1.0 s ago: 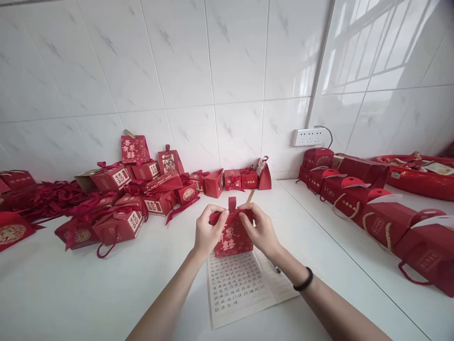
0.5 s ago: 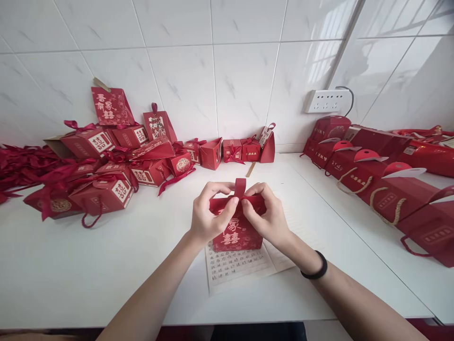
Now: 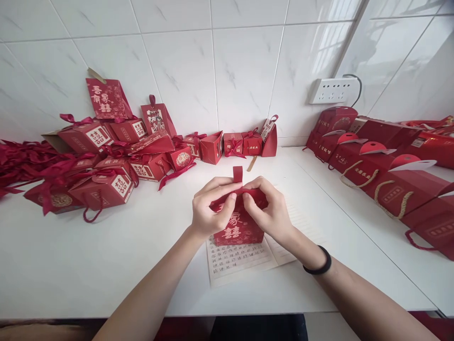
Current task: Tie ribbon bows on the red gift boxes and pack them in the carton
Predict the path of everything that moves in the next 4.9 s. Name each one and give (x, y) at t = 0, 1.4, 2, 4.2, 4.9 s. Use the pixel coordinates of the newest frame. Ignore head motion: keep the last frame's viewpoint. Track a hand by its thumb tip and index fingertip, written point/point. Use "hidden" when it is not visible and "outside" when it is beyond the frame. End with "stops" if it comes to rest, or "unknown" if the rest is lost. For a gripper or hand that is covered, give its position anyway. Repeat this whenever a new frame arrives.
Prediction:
red floral gift box with a top tab: (238, 220) (238, 221) (238, 221) hidden (213, 158)
red gift box with bow and red cord handle: (104, 187) (104, 187) (104, 187) (104, 187) (115, 190)
right hand: (247, 194)/(245, 195) (245, 195)/(245, 196) (244, 195)/(244, 197) (247, 193)/(245, 194) (238, 204)/(236, 206)

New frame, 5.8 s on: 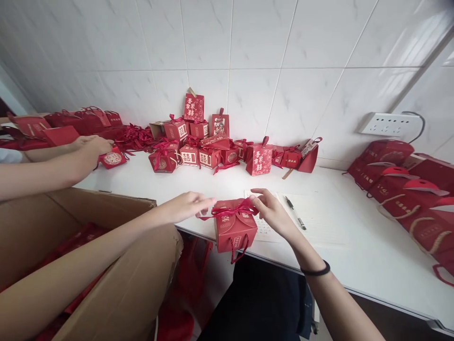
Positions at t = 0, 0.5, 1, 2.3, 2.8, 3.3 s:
left hand: (215, 200)/(207, 212) (224, 225)/(213, 237) (225, 221)/(214, 233) (220, 222)/(214, 221) (227, 201)/(217, 215) (219, 204)/(211, 217)
right hand: (249, 196)/(249, 196) (247, 203)/(256, 220) (249, 212)/(258, 226) (252, 202)/(252, 211) (254, 201)/(258, 221) (253, 208)/(257, 222)

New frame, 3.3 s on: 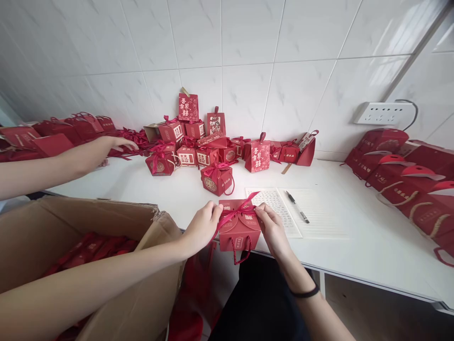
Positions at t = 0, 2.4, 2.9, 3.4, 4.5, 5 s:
red gift box with bow and red cord handle: (238, 225) outside hidden hidden hidden hidden

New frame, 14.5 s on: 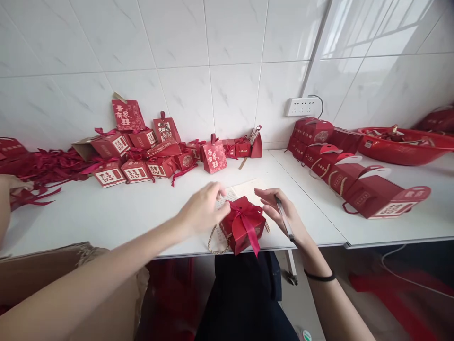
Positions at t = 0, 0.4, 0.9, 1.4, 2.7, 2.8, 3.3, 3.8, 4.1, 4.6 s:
red gift box with bow and gold cord handle: (243, 225) (244, 229) (248, 233) (248, 233) (250, 234) stops
clear pen with black grip: (284, 217) (268, 230) (284, 246) (289, 247) (290, 246) (289, 246) (289, 249) (288, 248) (289, 251) (287, 257)
left hand: (231, 214)/(229, 209) (243, 222)/(237, 209) (241, 225)/(231, 209) (237, 215)/(232, 224) (246, 225)/(233, 223) (246, 228)/(230, 222) (238, 214)/(241, 215) (234, 220)/(237, 214) (236, 216)/(239, 215) (240, 216)/(240, 218)
right hand: (260, 207)/(261, 198) (257, 211)/(258, 214) (265, 217)/(267, 219) (267, 216)/(269, 221) (268, 217)/(270, 221) (267, 218)/(270, 222) (268, 218)/(270, 223) (268, 219)/(270, 223) (268, 219)/(270, 223) (269, 223)/(270, 225)

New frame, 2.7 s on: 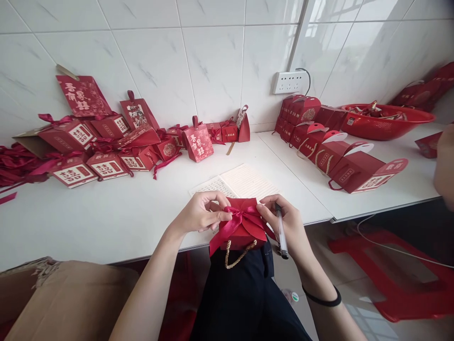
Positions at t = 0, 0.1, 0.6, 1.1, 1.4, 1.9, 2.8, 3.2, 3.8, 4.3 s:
clear pen with black grip: (281, 230) (280, 231) (281, 233) (280, 233) (281, 236) (279, 242) (256, 238) (247, 234) (261, 240) (264, 238)
left hand: (235, 216)/(222, 214) (236, 218)/(218, 213) (226, 204)/(230, 205) (222, 211)/(225, 204) (224, 206)/(227, 205) (228, 206)/(228, 208) (225, 212)/(225, 217) (225, 216)/(226, 224) (224, 215)/(226, 219) (227, 218)/(229, 219)
right hand: (258, 204)/(260, 207) (258, 204)/(260, 208) (258, 205)/(260, 209) (258, 205)/(260, 209) (259, 206)/(261, 209) (260, 210)/(261, 211) (245, 214)/(241, 211) (242, 211)/(234, 208) (238, 213)/(235, 209) (235, 217)/(235, 207)

